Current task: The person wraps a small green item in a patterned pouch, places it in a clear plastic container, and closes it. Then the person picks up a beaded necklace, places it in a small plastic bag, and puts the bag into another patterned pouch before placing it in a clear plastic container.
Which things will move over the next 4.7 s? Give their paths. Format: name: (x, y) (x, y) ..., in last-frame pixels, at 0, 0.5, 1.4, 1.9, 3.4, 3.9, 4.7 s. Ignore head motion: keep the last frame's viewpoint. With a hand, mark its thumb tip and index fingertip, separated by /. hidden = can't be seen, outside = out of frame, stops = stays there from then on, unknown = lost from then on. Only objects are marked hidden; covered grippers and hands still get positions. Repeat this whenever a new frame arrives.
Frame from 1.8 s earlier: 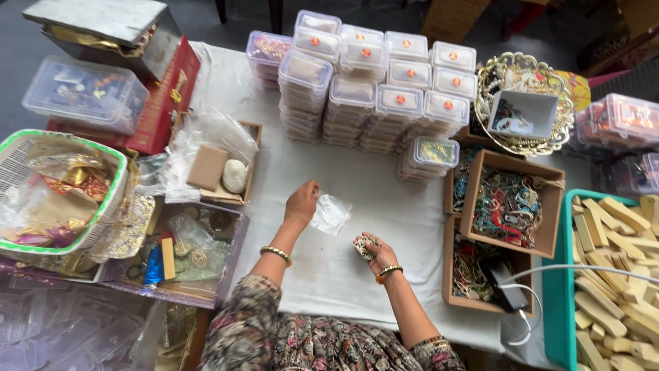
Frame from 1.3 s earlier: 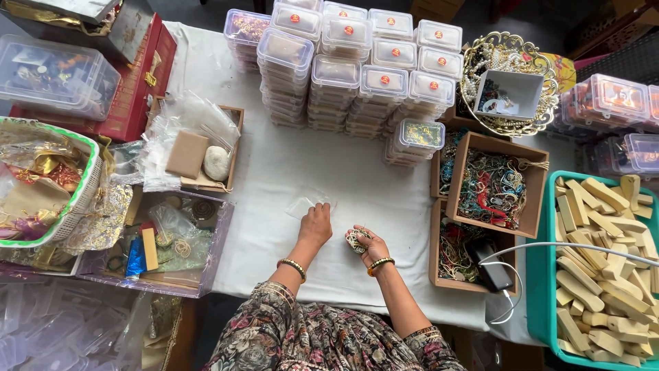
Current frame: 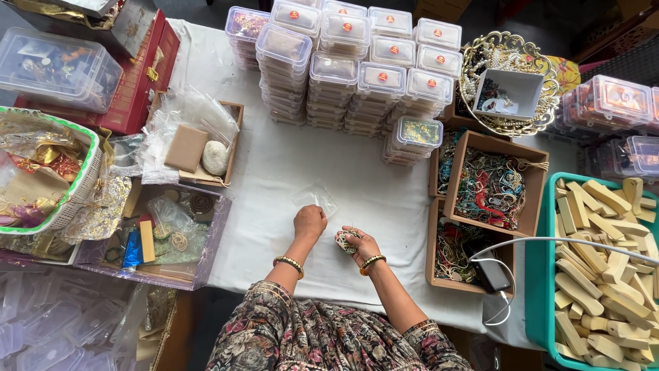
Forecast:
beaded necklace: (346, 241) (344, 240) (345, 240) (338, 231) (340, 228) (340, 222) (340, 220)
left hand: (321, 213)/(321, 216) (330, 225)/(324, 219) (325, 220)/(324, 222) (332, 221)/(329, 223) stops
right hand: (347, 234)/(343, 227) (345, 233)/(341, 226) (346, 233)/(341, 227) (335, 221)/(335, 221) (344, 223)/(345, 216) (342, 228)/(350, 210) (344, 229)/(349, 216)

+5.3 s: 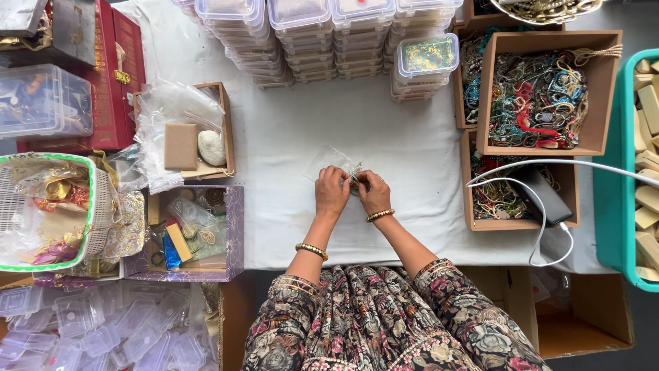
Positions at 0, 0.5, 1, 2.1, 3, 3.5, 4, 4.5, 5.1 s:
beaded necklace: (355, 179) (358, 183) (354, 179) (352, 174) (332, 167) (329, 167) (325, 165) (320, 164) (313, 160)
small clear plastic bag: (338, 164) (340, 168) (336, 164) (332, 163) (327, 164) (321, 162) stops
left hand: (349, 181)/(346, 179) (349, 180)/(345, 178) (349, 181)/(346, 179) (344, 189)/(343, 171) (333, 184)/(333, 180) (329, 183)/(329, 180) (332, 183)/(330, 180) (316, 185)/(310, 163) (320, 184)/(311, 161)
right hand: (360, 182)/(359, 175) (375, 197)/(370, 183) (361, 188)/(356, 176) (352, 205)/(349, 184) (352, 185)/(354, 183) (342, 182)/(335, 178) (335, 193)/(331, 177) (326, 210)/(324, 177) (328, 197)/(323, 177)

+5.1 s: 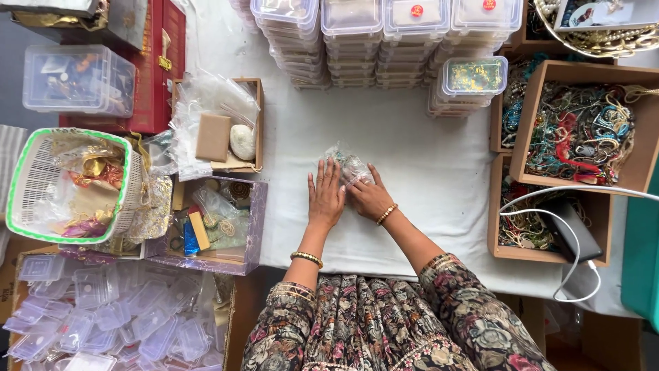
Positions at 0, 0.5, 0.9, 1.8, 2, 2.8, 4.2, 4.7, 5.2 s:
beaded necklace: (338, 162) (341, 158) (341, 162) (361, 177) (363, 172) (371, 175) (365, 191) stops
small clear plastic bag: (344, 165) (343, 161) (345, 167) (362, 171) (361, 168) (363, 167) (366, 186) (368, 176) (365, 182)
left hand: (342, 187)/(336, 162) (342, 182)/(339, 158) (328, 166)/(339, 143) (357, 167)/(354, 164) (359, 169)/(353, 159) (346, 164)/(345, 154) (365, 170)/(363, 176) (357, 168)/(362, 167) (359, 171)/(364, 168)
right hand: (348, 200)/(346, 180) (353, 176)/(371, 157) (353, 174)/(358, 166) (367, 175)/(368, 147) (370, 173)/(372, 166) (377, 165)/(377, 165) (373, 183)/(372, 174) (375, 172)/(372, 170) (372, 174)/(369, 178)

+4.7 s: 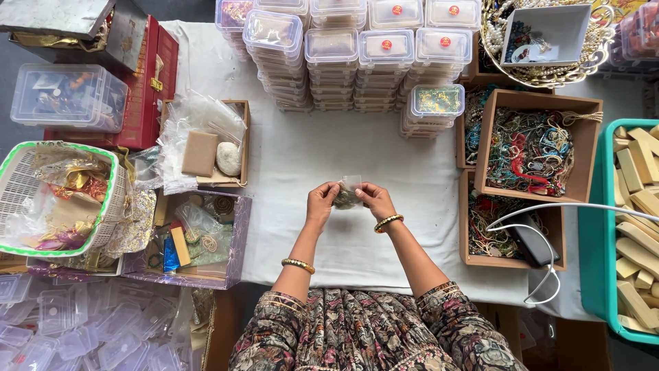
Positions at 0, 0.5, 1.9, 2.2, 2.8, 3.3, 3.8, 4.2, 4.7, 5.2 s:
beaded necklace: (345, 199) (344, 203) (332, 211) (332, 199) (351, 200) (359, 195) (382, 203) hidden hidden hidden
small clear plastic bag: (348, 193) (346, 199) (333, 208) (333, 196) (352, 196) (359, 192) (381, 201) hidden hidden hidden
gold and silver patterned pouch: (71, 168) (71, 168) (71, 168) (71, 168) (53, 154) (278, 158) (328, 189) (340, 190) (345, 196) (352, 194)
left hand: (338, 185)/(342, 185) (340, 187)/(344, 185) (323, 200)/(322, 203) (266, 180)/(265, 174) (63, 165)/(56, 162) (292, 189)/(301, 175) (349, 216)/(358, 189) (355, 223)/(371, 197) (358, 231)/(387, 210) (352, 217)/(341, 219)
right hand: (355, 189)/(352, 188) (352, 191)/(349, 195) (330, 210)/(333, 196) (330, 200)/(330, 190) (348, 195)/(348, 191) (357, 195)/(362, 187) (379, 205)/(389, 195) (363, 211)/(362, 203) (375, 206)/(369, 206) (371, 208)/(369, 201)

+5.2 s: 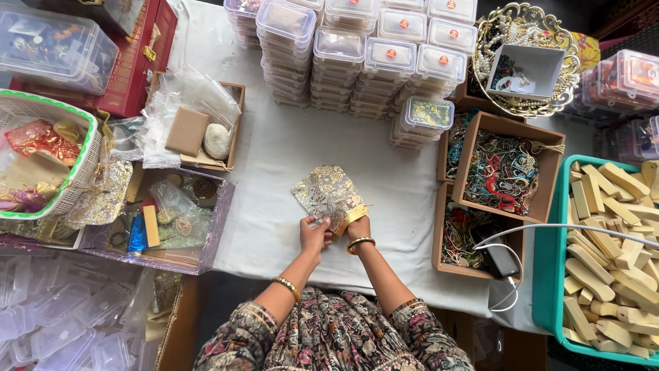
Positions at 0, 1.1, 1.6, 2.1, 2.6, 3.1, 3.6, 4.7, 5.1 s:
left hand: (328, 220)/(315, 220) (334, 252)/(332, 222) (330, 249)/(329, 220) (330, 247)/(327, 218) (328, 243)/(327, 217) (294, 200)/(300, 196) (306, 208)/(303, 197) (305, 195)/(313, 189) (324, 206)/(326, 191)
right hand: (345, 214)/(345, 207) (334, 225)/(333, 204) (333, 222)/(335, 196) (329, 223)/(331, 193) (344, 221)/(340, 200) (339, 230)/(339, 201) (351, 212)/(347, 205) (346, 201)/(362, 189) (353, 200)/(360, 197)

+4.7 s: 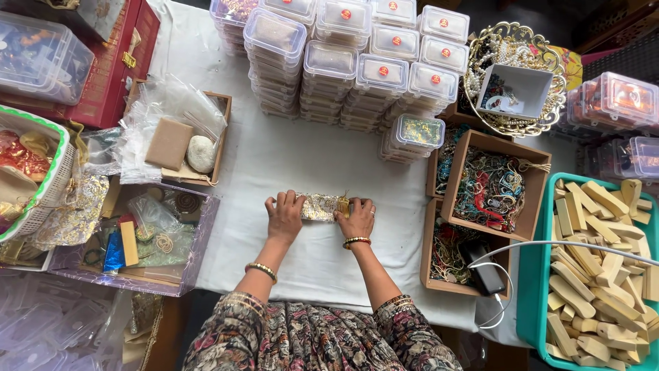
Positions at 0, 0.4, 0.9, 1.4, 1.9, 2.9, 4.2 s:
gold and silver patterned pouch: (322, 207) (318, 206) (305, 204) (297, 203) (300, 206) (317, 210) (304, 238)
left hand: (294, 208)/(303, 202) (313, 219)/(316, 204) (296, 193)/(305, 190) (283, 206)/(283, 182) (280, 206)/(284, 198) (311, 208)/(299, 195) (297, 227)/(295, 223)
right hand: (336, 213)/(351, 200) (342, 211)/(350, 208) (302, 210)/(307, 204) (308, 214)/(305, 199) (300, 208)/(318, 186) (323, 213)/(323, 206) (308, 235)/(306, 230)

